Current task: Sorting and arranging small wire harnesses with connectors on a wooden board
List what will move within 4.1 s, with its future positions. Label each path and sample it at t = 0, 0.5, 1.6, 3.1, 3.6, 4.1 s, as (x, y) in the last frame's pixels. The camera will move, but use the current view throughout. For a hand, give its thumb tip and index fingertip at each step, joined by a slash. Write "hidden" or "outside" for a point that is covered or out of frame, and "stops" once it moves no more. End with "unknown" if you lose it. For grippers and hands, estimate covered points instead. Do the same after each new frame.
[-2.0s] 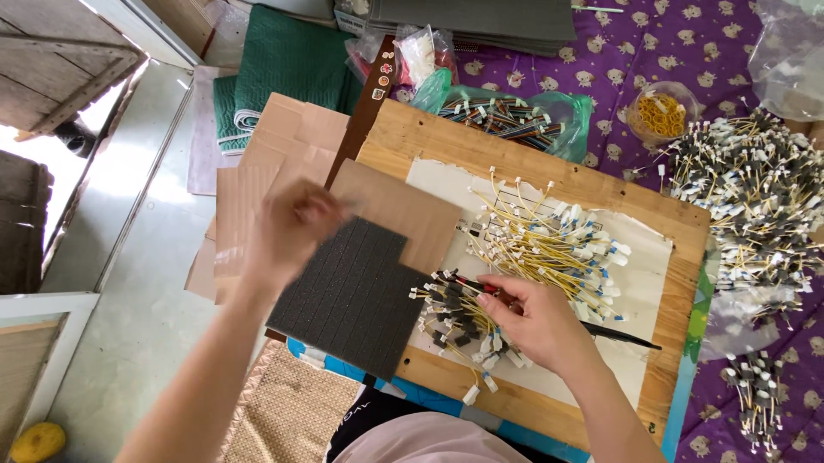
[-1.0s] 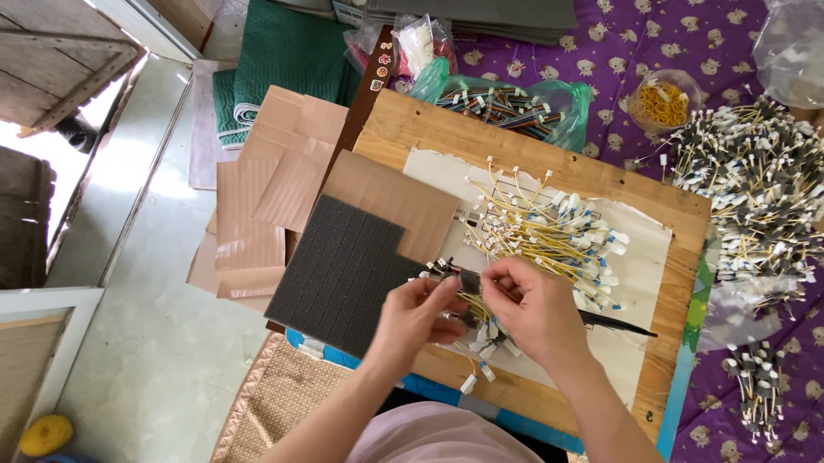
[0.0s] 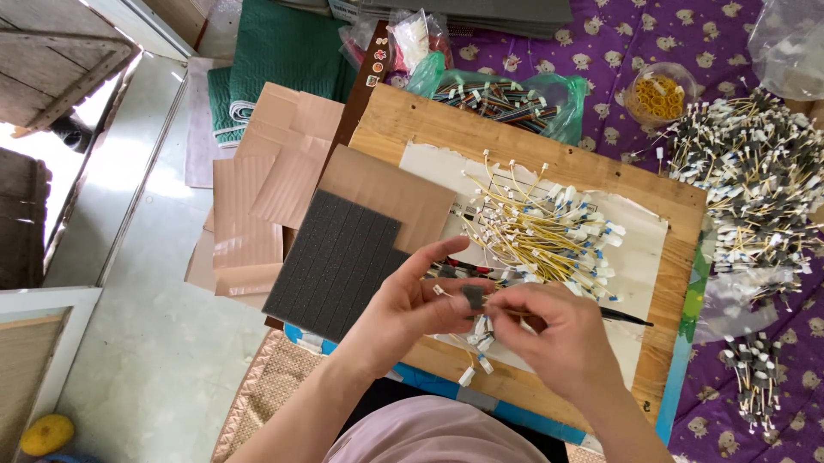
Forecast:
bunch of yellow wires with white connectors: hidden hidden (574, 215) (517, 260) (526, 270) (526, 272)
yellow wire with white connectors: (484, 302) (486, 309) (458, 292) hidden hidden hidden
small black foam strip: hidden hidden hidden hidden (389, 235) (406, 258)
yellow wire with white connectors: hidden hidden hidden (461, 259) (473, 271) (476, 274)
left hand: (467, 303)/(468, 243) (484, 325)/(475, 241) (449, 292)/(454, 273) (431, 253)/(428, 260) (378, 251)/(385, 227) (401, 266)/(390, 259)
right hand: (496, 315)/(488, 312) (495, 318)/(493, 322) (569, 216)/(563, 230) (480, 251)/(486, 268) (480, 290)/(489, 273) (483, 286)/(483, 264)

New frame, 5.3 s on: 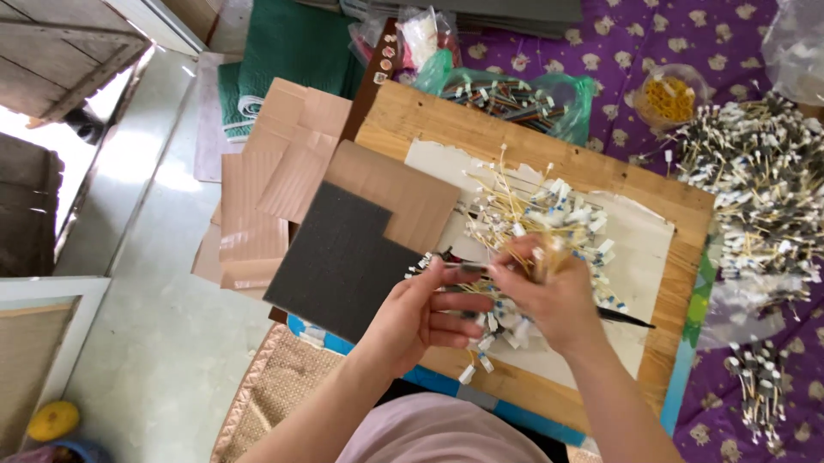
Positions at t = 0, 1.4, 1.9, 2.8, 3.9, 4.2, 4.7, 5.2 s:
bunch of yellow wires with white connectors: (541, 261) (572, 279) (535, 272) (520, 269) (532, 270) (545, 277) (556, 293) (556, 284)
small black foam strip: (469, 269) (458, 306) hidden hidden hidden hidden hidden hidden
yellow wire with white connectors: (482, 269) (469, 304) hidden hidden hidden hidden hidden hidden
small black foam strip: hidden hidden hidden (375, 220) (467, 267) (469, 256) (471, 278) (477, 287)
yellow wire with white connectors: hidden hidden hidden (467, 264) (479, 269) (478, 275) (484, 281) (490, 289)
left hand: (438, 259)/(477, 281) (463, 292)/(450, 284) (430, 273)/(435, 261) (378, 242)/(375, 220) (473, 270)/(454, 273) (414, 242)/(468, 264) (457, 274)/(467, 253) (484, 306)/(472, 236)
right hand: (488, 270)/(500, 258) (540, 249)/(522, 244) (479, 251)/(474, 253) (481, 278)/(473, 262) (479, 278)/(486, 266) (488, 284)/(488, 274) (488, 288)/(490, 280) (494, 293)/(498, 287)

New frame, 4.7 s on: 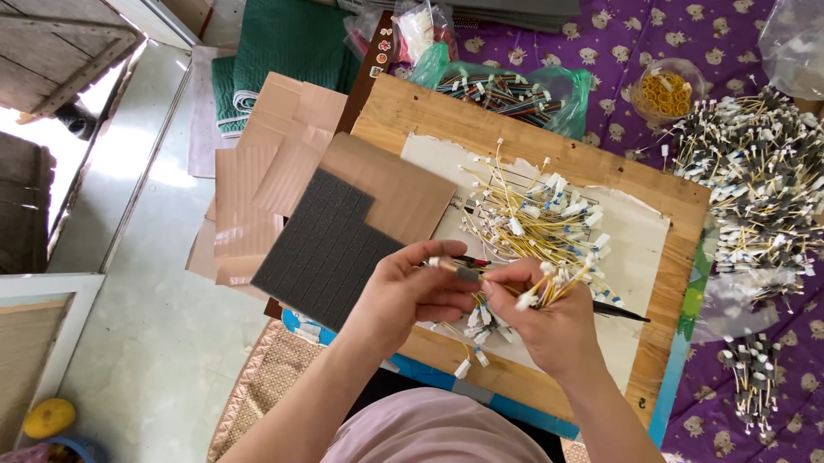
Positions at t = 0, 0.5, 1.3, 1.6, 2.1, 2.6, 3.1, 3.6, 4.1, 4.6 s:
bunch of yellow wires with white connectors: (552, 288) (553, 279) (523, 255) (500, 255) (499, 258) (510, 258) (513, 260) (532, 275) stops
small black foam strip: hidden hidden hidden (384, 246) (379, 252) (447, 277) (459, 264) (469, 258) (469, 276) (472, 289)
yellow wire with white connectors: hidden hidden hidden (456, 259) (456, 257) (466, 261) (470, 265) (475, 278) (482, 282) (483, 293)
left hand: (453, 270)/(463, 248) (480, 302)/(468, 231) (371, 241)/(380, 228) (381, 269)/(397, 239) (385, 272)/(380, 249) (444, 288)/(432, 286) (463, 267)/(447, 282) (413, 236)/(467, 255) (448, 252)/(466, 245) (477, 304)/(473, 241)
right hand: (485, 284)/(486, 276) (490, 289)/(495, 283) (503, 262)/(500, 262) (465, 269)/(470, 259) (465, 260)/(475, 255) (471, 273)/(478, 261) (471, 274)/(477, 261) (476, 288)/(487, 279) (484, 291)/(492, 283) (484, 296)/(487, 288)

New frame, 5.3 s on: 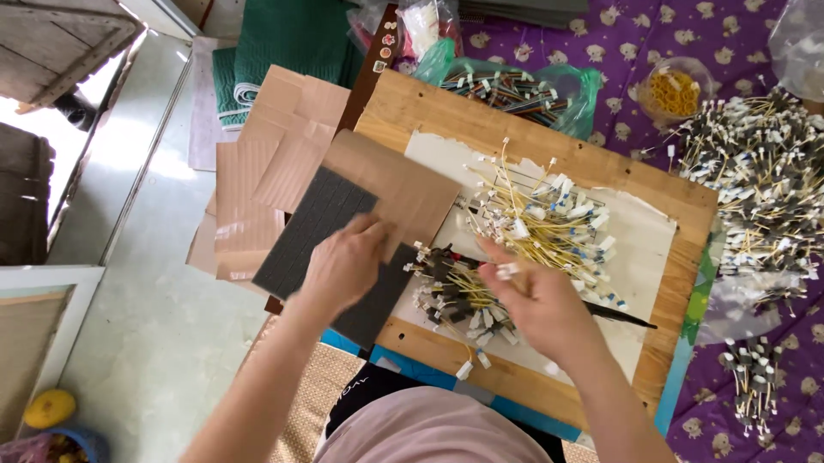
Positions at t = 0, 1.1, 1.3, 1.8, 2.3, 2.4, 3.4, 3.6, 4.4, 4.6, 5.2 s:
bunch of yellow wires with white connectors: (512, 275) hidden hidden (527, 296) (529, 294) (530, 294) (590, 296) (595, 314) (579, 319) (579, 335) (574, 322)
small black foam strip: hidden (410, 209) (414, 231) (465, 276) (465, 274) (469, 276) (480, 273) (476, 277) (472, 293) (478, 284) (473, 304)
yellow wire with white connectors: hidden hidden hidden (487, 273) (488, 272) (489, 273) (502, 290) (503, 286) (494, 303) (499, 296) (495, 310)
left hand: (379, 248)/(389, 239) (424, 250)/(398, 216) (414, 244)/(393, 241) (458, 287)/(453, 280) (459, 286)/(453, 283) (461, 291)/(457, 290) (448, 277)/(481, 362) (433, 255)/(492, 303) (470, 308)/(485, 273) (468, 278)/(484, 272) (475, 314)/(487, 261)
right hand: (483, 272)/(496, 316) (496, 289)/(485, 250) (504, 305)/(496, 248) (508, 291)/(498, 289) (504, 290)/(500, 287) (499, 289)/(498, 286) (532, 269)/(529, 263) (529, 286)/(523, 283) (512, 306)/(508, 308) (515, 312)/(511, 313) (509, 317)/(506, 322)

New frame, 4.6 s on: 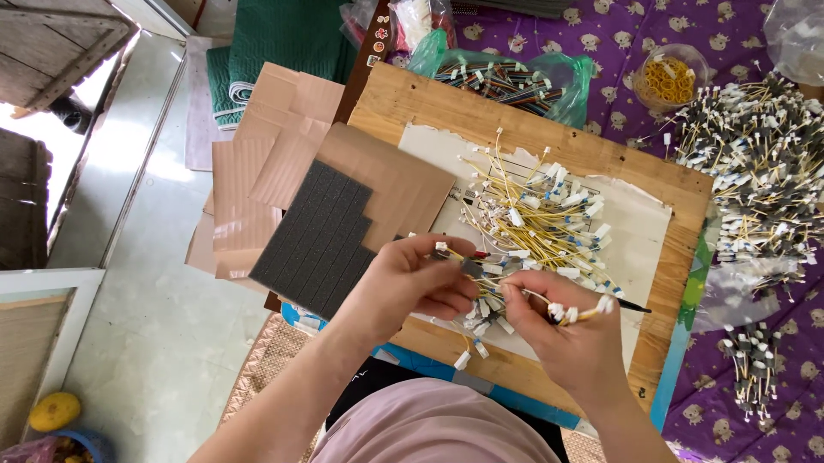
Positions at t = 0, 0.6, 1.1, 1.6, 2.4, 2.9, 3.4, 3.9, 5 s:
bunch of yellow wires with white connectors: (572, 314) (567, 303) (579, 301) (515, 259) (507, 251) (509, 251) (508, 251) (524, 267) (527, 265)
small black foam strip: (471, 268) (466, 288) hidden hidden hidden hidden hidden hidden hidden
yellow wire with white connectors: (492, 279) (488, 293) (472, 286) hidden hidden hidden hidden hidden hidden
small black foam strip: hidden hidden hidden hidden (357, 203) (450, 267) (460, 257) (463, 245) (466, 277)
yellow wire with white connectors: hidden hidden hidden (461, 251) (463, 250) (467, 251) (470, 254) (470, 265) (477, 278)
left hand: (461, 262)/(477, 256) (467, 295)/(479, 243) (468, 292)/(470, 280) (443, 237)/(438, 234) (358, 223)/(358, 199) (443, 279)/(434, 280) (460, 253)/(446, 267) (412, 223)/(464, 249) (473, 285)/(460, 252)
right hand: (508, 293)/(504, 295) (503, 300)/(500, 305) (553, 290)/(521, 269) (467, 271)/(464, 266) (473, 267)/(474, 256) (476, 260)/(472, 252) (469, 264)/(466, 249) (478, 276)/(479, 271) (477, 281)/(481, 282)

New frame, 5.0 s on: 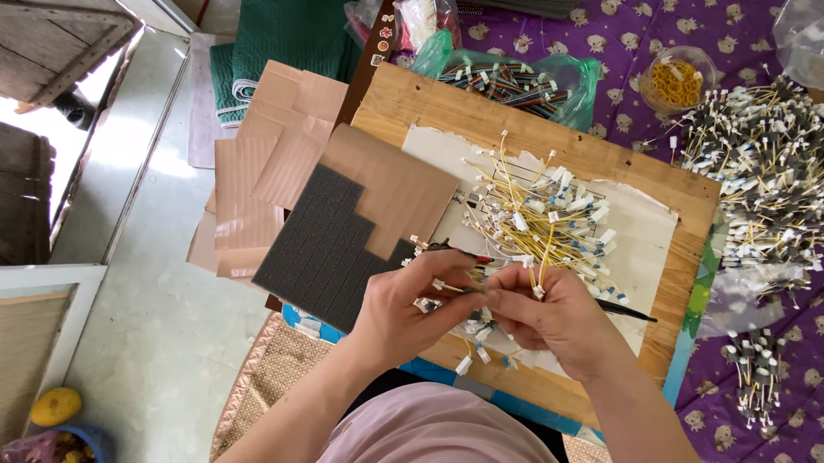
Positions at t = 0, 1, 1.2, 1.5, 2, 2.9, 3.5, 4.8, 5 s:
bunch of yellow wires with white connectors: (536, 280) (505, 284) (488, 279) (490, 267) (496, 265) (509, 271) (504, 277) (546, 296) (570, 293)
small black foam strip: hidden hidden hidden hidden (350, 186) (465, 272) (466, 274) (477, 297) hidden
yellow wire with white connectors: hidden hidden (466, 262) (462, 257) (467, 256) (470, 259) (477, 273) (489, 301) (487, 301)
left hand: (481, 303)/(468, 269) (450, 240)/(451, 230) (442, 239)/(451, 236) (436, 239)/(436, 227) (350, 221)/(365, 197) (459, 282)/(447, 286) (462, 266)/(450, 276) (483, 315)/(481, 255) (476, 303)/(463, 275)
right hand: (484, 296)/(489, 297) (475, 278)/(460, 262) (466, 279)/(448, 249) (462, 265)/(455, 241) (477, 266)/(473, 259) (479, 272)/(472, 259) (483, 279)/(472, 250) (495, 301)/(492, 302) (516, 272)/(484, 280)

